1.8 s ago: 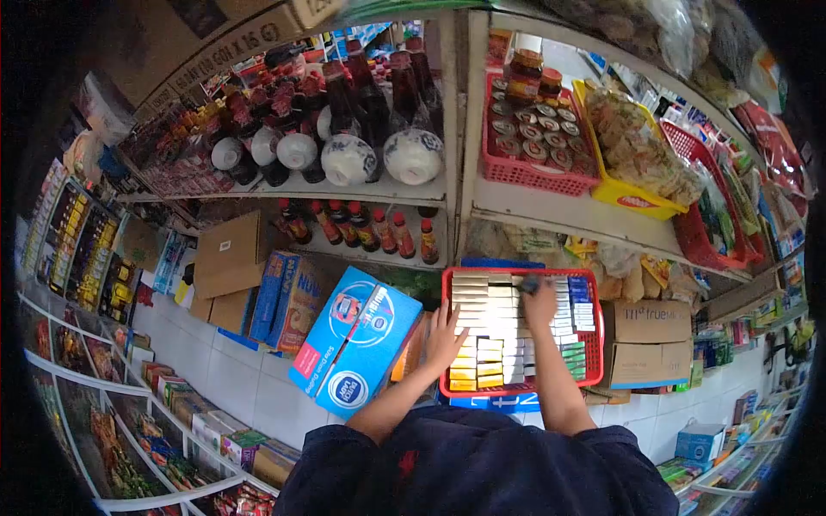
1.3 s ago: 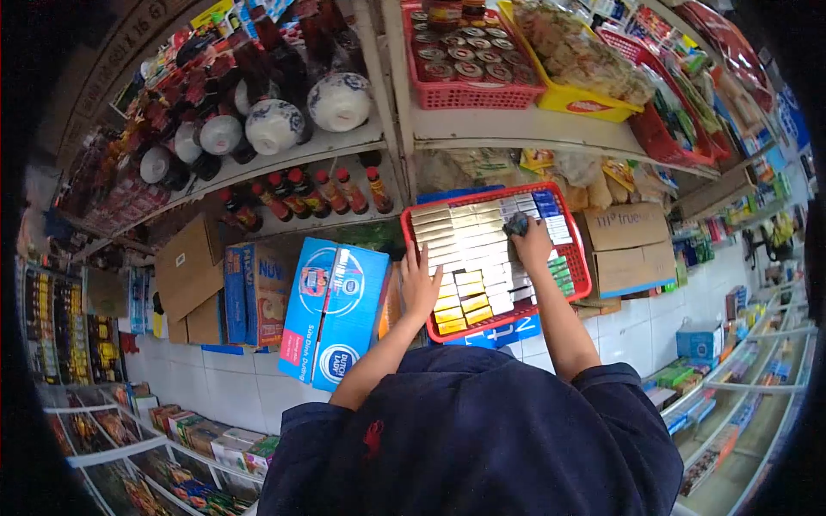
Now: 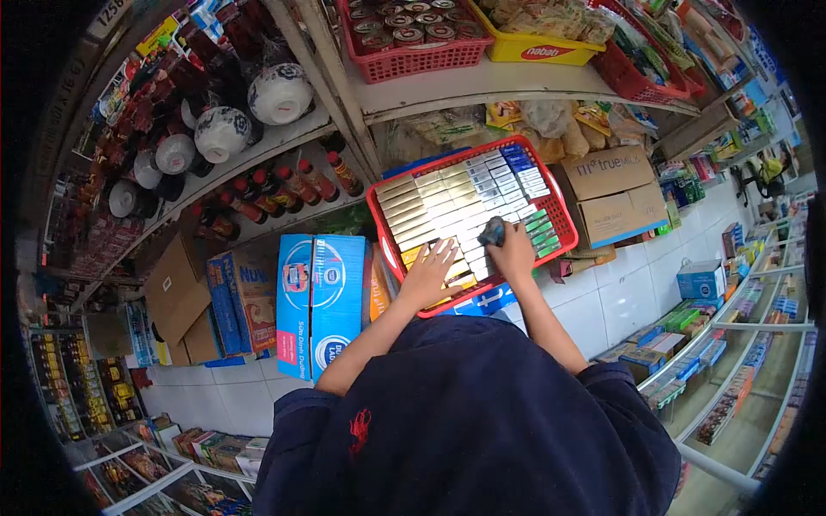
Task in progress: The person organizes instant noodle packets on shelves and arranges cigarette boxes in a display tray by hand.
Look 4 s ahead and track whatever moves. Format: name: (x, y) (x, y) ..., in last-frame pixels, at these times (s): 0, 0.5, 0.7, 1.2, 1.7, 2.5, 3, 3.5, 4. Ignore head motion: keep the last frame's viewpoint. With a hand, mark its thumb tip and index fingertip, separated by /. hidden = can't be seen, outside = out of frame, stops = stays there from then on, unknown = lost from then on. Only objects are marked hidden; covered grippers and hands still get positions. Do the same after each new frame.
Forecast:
dark patterned cleaning cloth: (492, 233) (475, 242) (480, 243) (478, 247) (491, 230) (457, 275) (450, 266) (431, 291) (385, 180)
left hand: (464, 291)/(456, 249) (456, 278)/(452, 245) (456, 277)/(452, 245) (456, 278)/(451, 245) (454, 284)/(446, 248) (454, 291)/(431, 244) (433, 302)/(400, 259) (426, 303)/(400, 260) (408, 249)/(389, 225)
right hand: (486, 250)/(499, 229) (475, 259)/(484, 234) (480, 258)/(489, 235) (480, 266)/(486, 239) (489, 246)/(499, 222) (468, 287)/(457, 261) (457, 282)/(450, 251) (442, 304)/(432, 280) (395, 194)/(391, 167)

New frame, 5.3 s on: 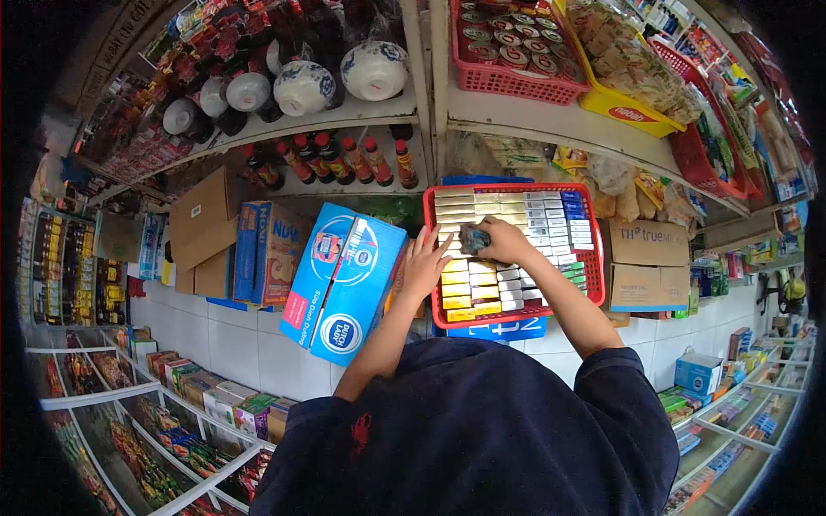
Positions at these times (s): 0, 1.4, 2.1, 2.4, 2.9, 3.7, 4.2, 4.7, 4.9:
dark patterned cleaning cloth: (474, 239) (526, 245) (542, 242) (549, 276) (559, 193) (576, 261) (596, 264) (576, 213) (581, 230)
left hand: (450, 258)/(453, 236) (485, 250)/(487, 225) (535, 269)/(533, 251) (534, 257)/(535, 238) (547, 259)/(542, 220) (552, 259)/(559, 230) (576, 269)/(579, 247) stops
right hand: (481, 255)/(477, 230) (533, 261)/(531, 238) (550, 259)/(547, 237) (558, 286)/(552, 272) (567, 211)/(565, 196) (583, 281)/(580, 257) (604, 278)/(602, 257) (579, 221)/(578, 204) (588, 244)/(586, 225)

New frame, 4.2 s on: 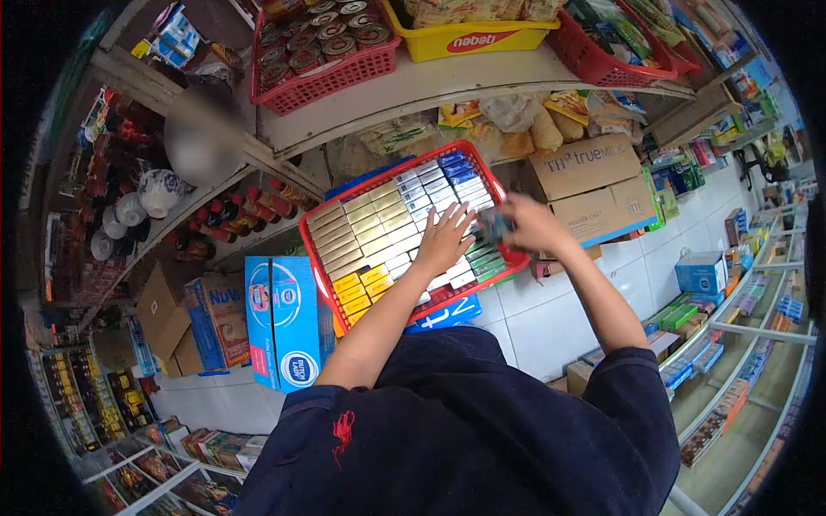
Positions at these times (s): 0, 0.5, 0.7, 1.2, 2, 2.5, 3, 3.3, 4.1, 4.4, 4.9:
dark patterned cleaning cloth: (492, 227) (459, 176) (468, 193) (525, 233) (527, 246) (494, 239) (500, 237) (512, 231) (480, 197) (469, 196) (494, 233)
bunch of white cigarette packs: (472, 193) (472, 193) (472, 193) (472, 193) (472, 193) (472, 193) (472, 193) (479, 202) (448, 173) (432, 182) (465, 264)
left hand: (474, 239)/(471, 213) (479, 234)/(474, 210) (477, 235)/(472, 212) (472, 222)/(477, 207) (488, 279)/(488, 229) (481, 272)/(477, 226) (481, 273)/(477, 227) (486, 224)/(481, 196) (464, 185)/(439, 162) (445, 189)/(422, 170) (437, 270)/(443, 204)
right hand: (507, 240)/(498, 216) (466, 183)/(459, 164) (481, 206)/(473, 185) (525, 246)/(525, 220) (528, 245)/(533, 227) (490, 231)/(495, 223) (500, 225)/(496, 219) (516, 222)/(512, 215) (484, 213)/(494, 183) (479, 211)/(486, 180) (520, 259)/(486, 227)

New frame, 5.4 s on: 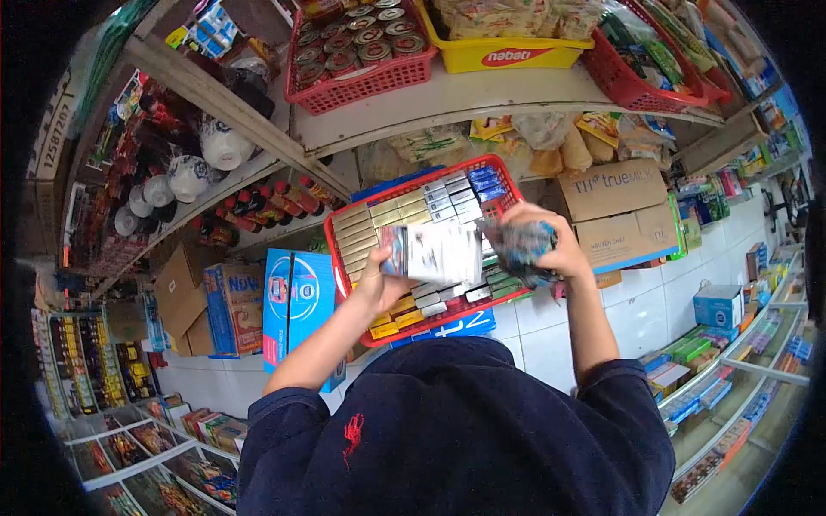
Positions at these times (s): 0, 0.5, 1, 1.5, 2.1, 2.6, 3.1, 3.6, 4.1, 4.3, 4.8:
dark patterned cleaning cloth: (523, 245) (421, 203) (421, 259) (589, 255) (541, 244) (543, 228) (322, 309) (255, 438) (240, 494) (221, 479) (178, 402)
bunch of white cigarette packs: (434, 253) (407, 229) (421, 200) (499, 216) (502, 208) (489, 210) hidden hidden hidden hidden hidden
left hand: (390, 249)/(423, 229) (380, 230)/(407, 218) (386, 221)/(412, 206) (487, 224)/(490, 187) (514, 217)/(511, 191) (484, 221)/(476, 184) (334, 317)/(323, 300) (259, 438)/(246, 430) (241, 492)/(239, 489) (226, 476)/(223, 474) (176, 400)/(171, 397)
right hand: (530, 263)/(508, 228) (432, 236)/(418, 199) (444, 283)/(424, 255) (586, 261)/(596, 246) (544, 244)/(547, 227) (546, 220)/(554, 206) (323, 337)/(307, 298) (267, 450)/(243, 431) (242, 492)/(230, 495) (219, 476)/(206, 477) (190, 281)/(191, 265)

